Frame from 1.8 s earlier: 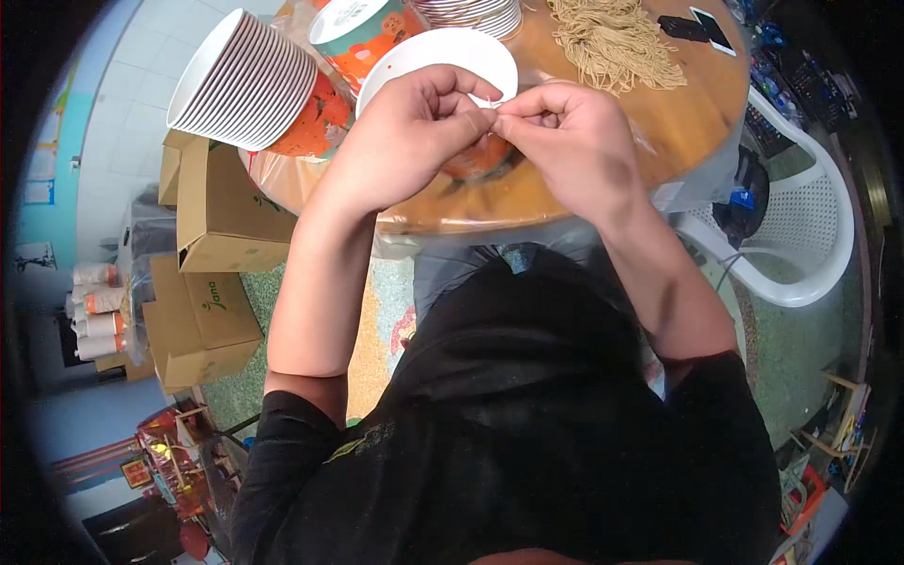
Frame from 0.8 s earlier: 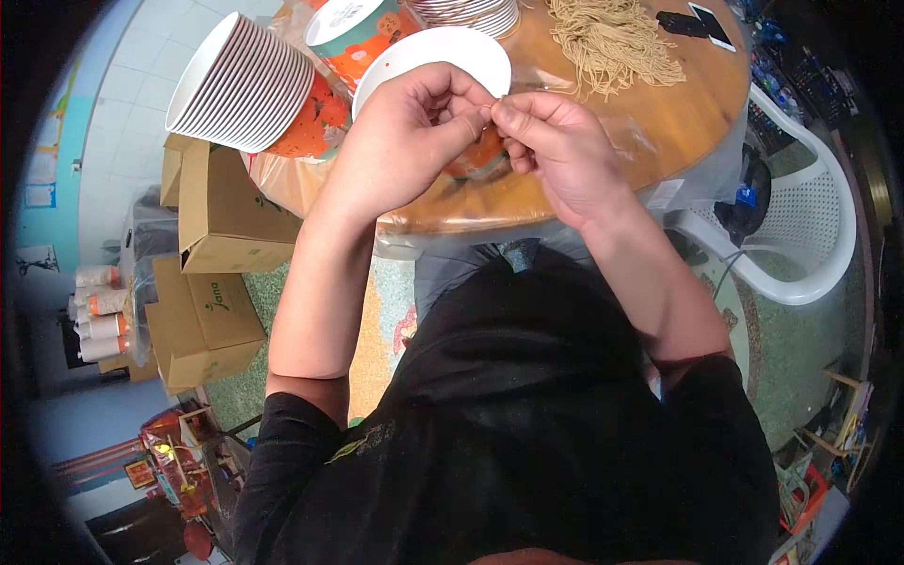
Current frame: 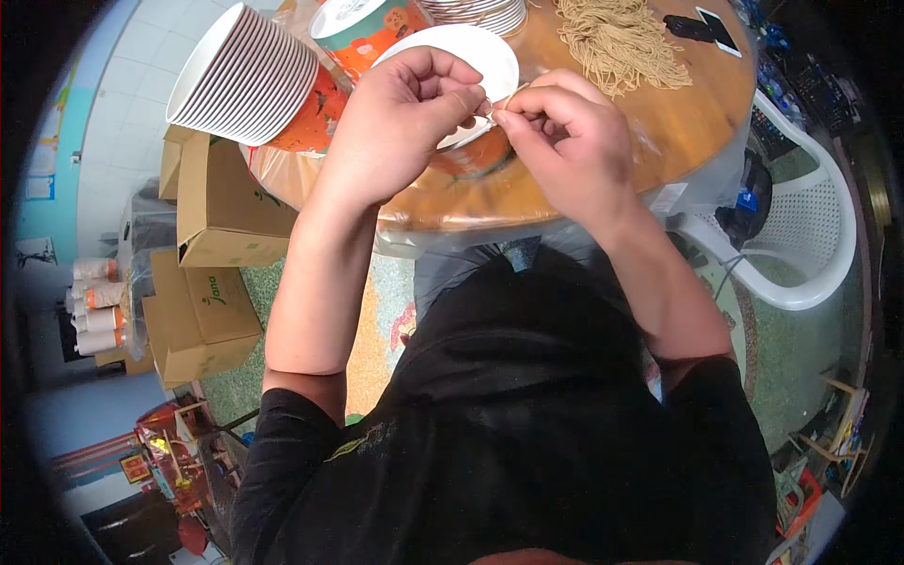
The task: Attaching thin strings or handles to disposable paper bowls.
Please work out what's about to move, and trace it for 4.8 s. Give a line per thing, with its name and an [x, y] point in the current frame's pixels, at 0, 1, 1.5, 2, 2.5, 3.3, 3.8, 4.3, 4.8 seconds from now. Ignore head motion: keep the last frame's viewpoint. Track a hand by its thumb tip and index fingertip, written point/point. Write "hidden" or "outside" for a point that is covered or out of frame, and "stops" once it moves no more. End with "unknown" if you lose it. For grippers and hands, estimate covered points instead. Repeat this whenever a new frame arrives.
orange and teal paper bowl: [449, 89] [441, 90] [457, 80] [462, 84] [461, 90] [434, 99] [440, 109] [439, 99] [425, 99]
thin tan string: [501, 102] [515, 139] [549, 133] [519, 177] [529, 124] [477, 173] [522, 106] [558, 92] [529, 108]
left hand: [476, 92]/[480, 83] [476, 98]/[476, 85] [463, 107]/[477, 87] [501, 139]/[491, 134] [445, 144]/[447, 143] [417, 127]/[431, 131] [422, 130]/[422, 118] [452, 164]/[456, 146] [483, 208]/[451, 168]
right hand: [502, 117]/[509, 113] [528, 137]/[536, 139] [564, 130]/[567, 135] [536, 181]/[536, 188] [574, 125]/[599, 92] [509, 195]/[509, 173] [617, 108]/[617, 106] [610, 93]/[591, 98] [569, 116]/[541, 129]

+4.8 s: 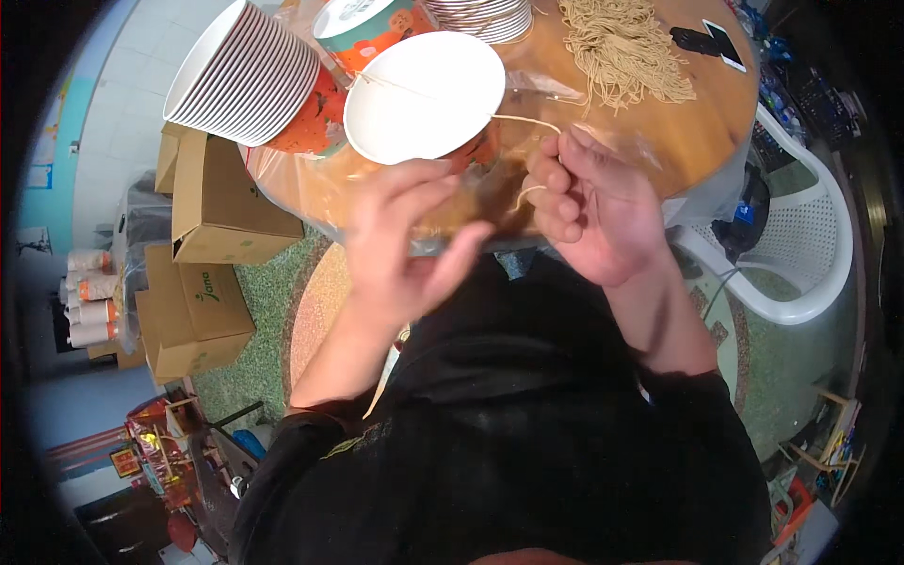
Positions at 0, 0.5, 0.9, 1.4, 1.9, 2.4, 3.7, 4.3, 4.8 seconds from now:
thin tan string: [534, 121] [530, 116] [511, 129] [516, 113] [521, 100] [522, 98] [504, 86] [500, 95] [500, 114]
left hand: [482, 221]/[452, 181] [485, 209]/[485, 204] [477, 211]/[472, 206] [467, 194]/[466, 186] [476, 116]/[480, 111] [476, 113]/[483, 113] [480, 112]/[483, 113] [479, 91]/[471, 87] [482, 87]/[470, 93]
right hand: [574, 131]/[545, 143] [558, 150]/[538, 138] [489, 218]/[488, 197] [539, 139]/[533, 139] [510, 127]/[508, 118] [497, 129]/[497, 121] [498, 125]/[503, 118] [509, 60]/[497, 60] [509, 99]/[498, 78]

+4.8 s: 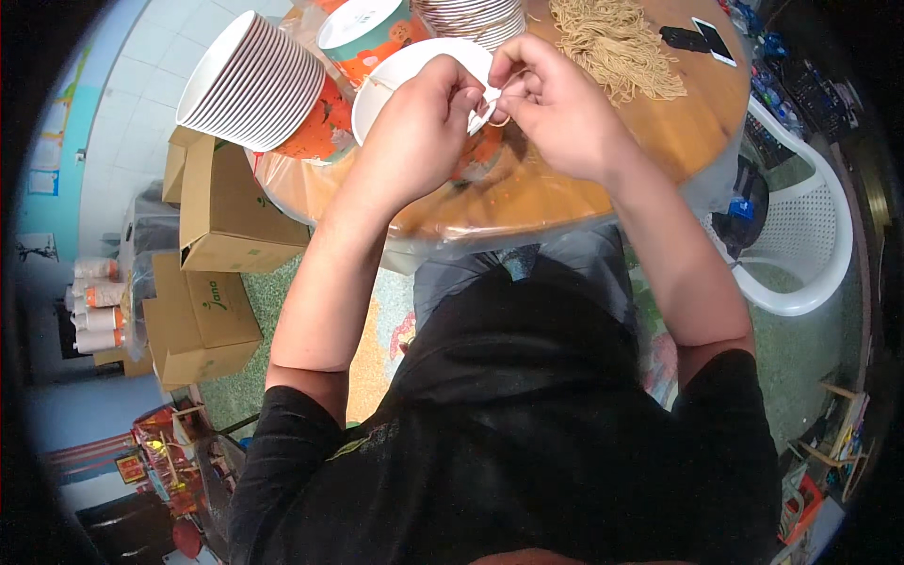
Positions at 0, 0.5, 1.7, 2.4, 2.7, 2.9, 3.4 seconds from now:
left hand: [477, 91]/[466, 96] [480, 92]/[474, 91] [485, 111]/[485, 99] [467, 87]/[476, 95] [468, 86]/[480, 91] [465, 78]/[467, 70] [467, 88]/[453, 67]
right hand: [503, 102]/[492, 82] [487, 103]/[496, 83] [499, 106]/[510, 95] [493, 121]/[501, 112] [481, 109]/[492, 104] [491, 121]/[500, 122] [492, 126]/[493, 131]

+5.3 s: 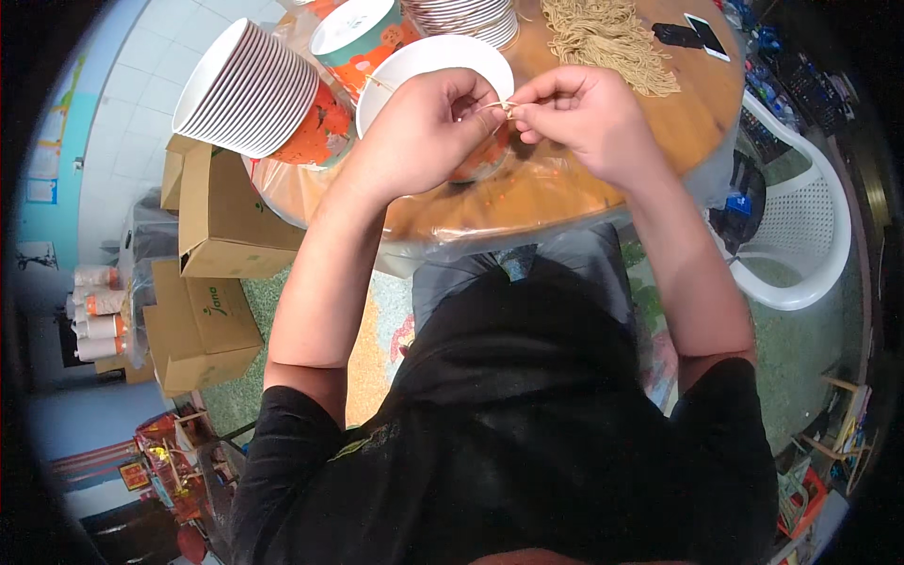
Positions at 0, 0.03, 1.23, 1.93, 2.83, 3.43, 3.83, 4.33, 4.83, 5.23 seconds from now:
orange and teal paper bowl: [441, 103] [440, 103] [439, 105] [432, 101] [450, 57] [338, 23] [357, 51] stops
thin tan string: [503, 106] [502, 106] [508, 115] [498, 140] hidden hidden hidden hidden hidden hidden
orange and teal paper bowl: [216, 79] [216, 79] [216, 79] [216, 79] [216, 79] [216, 79] [216, 79] [209, 80] [200, 82] [199, 41]
left hand: [505, 113]/[489, 117] [503, 113]/[489, 117] [504, 109]/[513, 105] [480, 107]/[475, 98] [403, 100]/[385, 79] [360, 105]/[364, 94] [393, 130]/[389, 116] [382, 132]/[350, 119] [378, 130]/[344, 122] [372, 137]/[343, 126]
right hand: [520, 106]/[509, 104] [518, 108]/[509, 105] [515, 128]/[519, 122] [511, 154]/[525, 150] [495, 93]/[541, 33] [326, 32]/outside [350, 63]/[347, 19] [212, 85]/[226, 76] [197, 74]/[209, 72] unknown

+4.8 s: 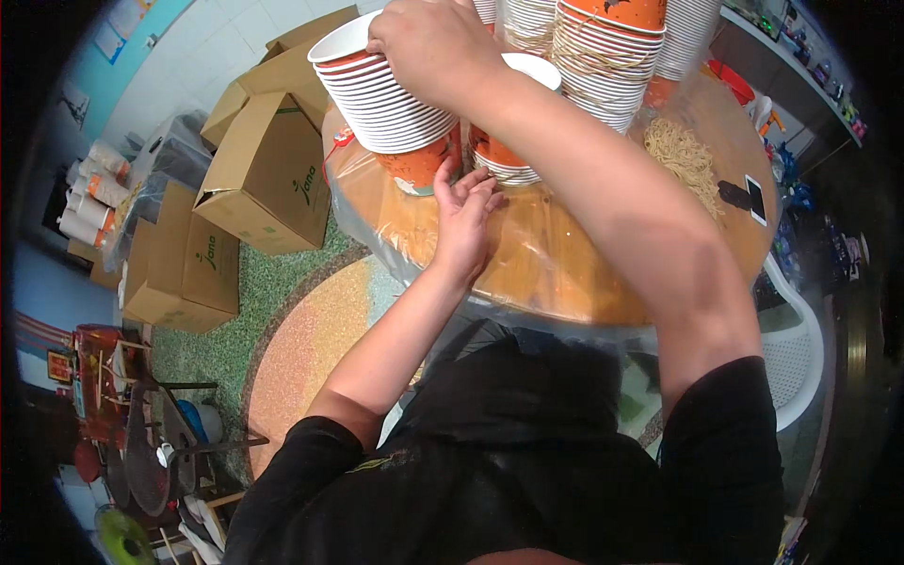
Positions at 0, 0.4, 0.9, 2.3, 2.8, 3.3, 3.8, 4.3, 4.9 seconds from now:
orange and teal paper bowl: [364, 42] [414, 8] [576, 191] [561, 200] [561, 200] [561, 200] [552, 202] [560, 207] [564, 208]
thin tan string: hidden hidden hidden [592, 280] [567, 309] [578, 276] [583, 263] stops
left hand: [488, 183]/[453, 157] [478, 185]/[450, 160] [456, 188]/[439, 162] [562, 291]/[575, 263] [538, 310]/[560, 294] [507, 226]/[529, 200] [560, 259]/[556, 234] [550, 258]/[560, 240] [561, 262]/[558, 232]
right hand: [388, 37]/[393, 43] outside [603, 228]/[611, 222] [608, 285]/[615, 282] [563, 316]/[568, 308] [585, 286]/[587, 284] [588, 272]/[590, 268] stops

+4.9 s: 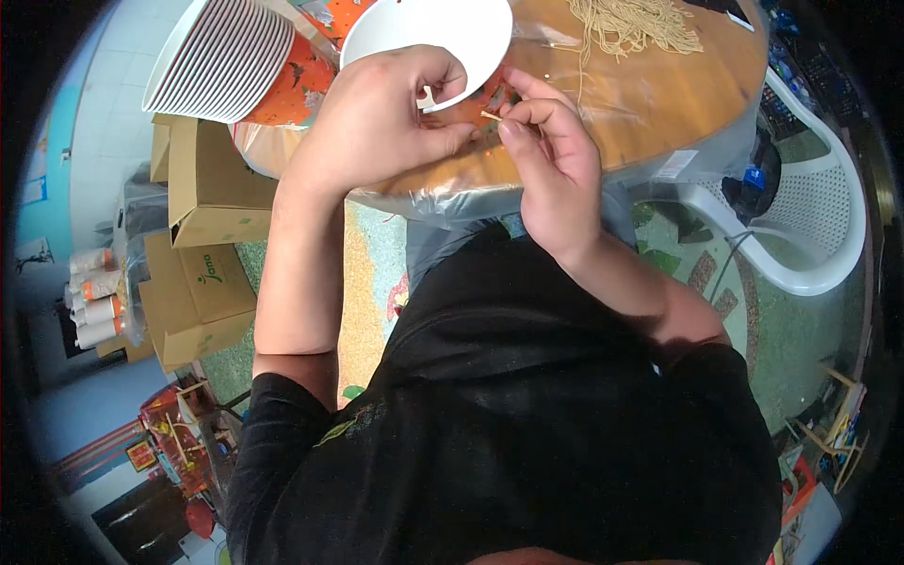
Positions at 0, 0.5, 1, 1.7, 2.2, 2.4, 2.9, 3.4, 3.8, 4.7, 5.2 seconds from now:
orange and teal paper bowl: [431, 59] [437, 60] [439, 57] [444, 52] [443, 53] [449, 59] [448, 53] [452, 53] [461, 49] [447, 40] [442, 39]
thin tan string: [493, 117] [506, 112] [505, 116] [513, 123] [496, 139] [517, 109] [504, 96] [494, 97] [490, 90] [496, 89] [523, 80]
left hand: [463, 124]/[438, 90] [482, 111]/[446, 89] [474, 105]/[458, 86] [475, 143]/[511, 99] [474, 146]/[487, 119] [468, 78]/[483, 43] [487, 81]/[498, 74] [482, 83]/[482, 81] [461, 42]/[445, 36] [489, 69]/[482, 68] [468, 63]/[464, 57]
right hand: [504, 125]/[503, 117] [510, 122]/[511, 115] [515, 123]/[513, 117] [516, 130]/[518, 130] [501, 140]/[504, 141] [518, 117]/[522, 118] [510, 106]/[513, 105] [496, 100]/[502, 104] [500, 101]/[504, 105] [502, 108]/[505, 103] [565, 88]/[565, 78]

